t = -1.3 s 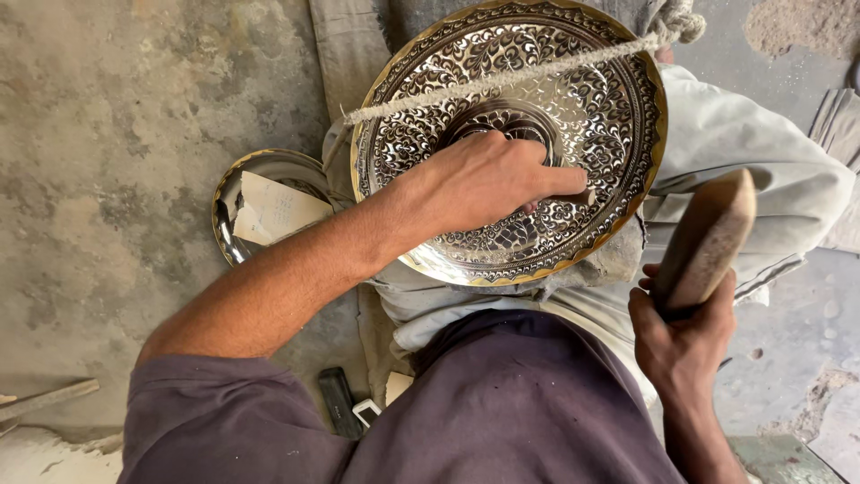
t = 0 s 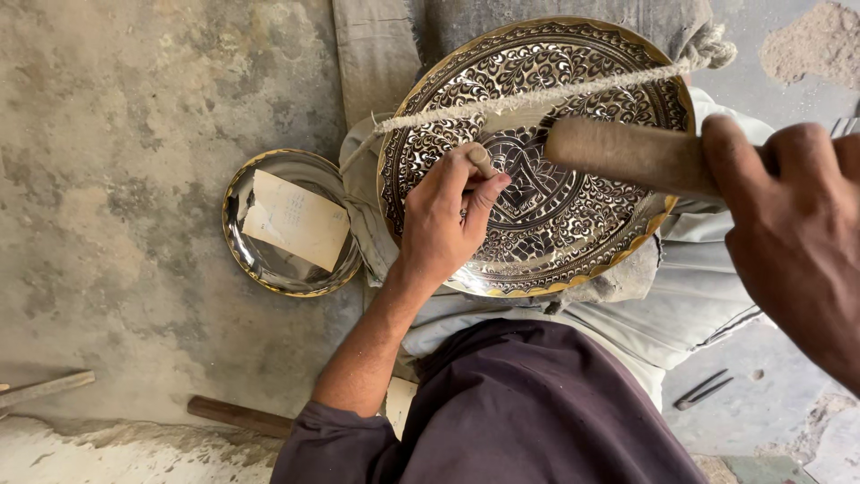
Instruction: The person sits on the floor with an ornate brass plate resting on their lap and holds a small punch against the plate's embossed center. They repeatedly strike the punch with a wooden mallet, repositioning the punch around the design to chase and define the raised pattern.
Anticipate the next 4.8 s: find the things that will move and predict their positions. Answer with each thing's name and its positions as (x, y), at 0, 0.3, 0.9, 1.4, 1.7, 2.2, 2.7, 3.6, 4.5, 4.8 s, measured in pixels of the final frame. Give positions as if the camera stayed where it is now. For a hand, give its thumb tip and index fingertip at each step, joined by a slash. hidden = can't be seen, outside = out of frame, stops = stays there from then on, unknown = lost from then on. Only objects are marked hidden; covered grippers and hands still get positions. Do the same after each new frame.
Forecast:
wooden mallet: (652, 159) (600, 144) (733, 131) (741, 108) (727, 117) (650, 175) (642, 163) (751, 117) (635, 123) (585, 80)
small metal punch: (482, 163) (493, 175) (552, 163) (525, 163) (531, 165) (535, 177) (534, 175) (539, 168) (484, 158) (478, 162)
left hand: (506, 175)/(488, 157) (511, 183)/(493, 176) (531, 184)/(549, 151) (528, 186)/(530, 154) (531, 189)/(536, 156) (534, 187)/(548, 157) (538, 189)/(546, 159) (535, 193)/(544, 154) (505, 174)/(487, 150) (505, 176)/(485, 162)
right hand: (756, 191)/(717, 132) (700, 184)/(692, 102) (716, 200)/(731, 139) (711, 174)/(764, 90) (704, 193)/(731, 119) (722, 216)/(727, 152) (720, 202)/(719, 135) (710, 192)/(734, 124) (710, 169)/(722, 100) (694, 134)/(657, 33)

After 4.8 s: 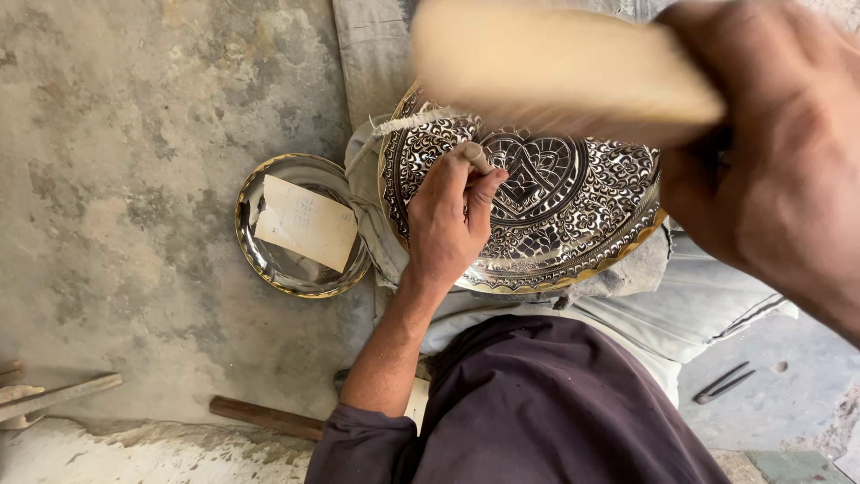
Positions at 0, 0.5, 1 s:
wooden mallet: (578, 73) (711, 76) (749, 185)
small metal punch: (477, 159) (510, 153) (572, 171)
left hand: (504, 172)/(484, 159) (519, 175)/(516, 144) (538, 184)/(566, 164)
right hand: (692, 122)/(647, 21) (732, 150)/(748, 54) (708, 249)/(746, 193)

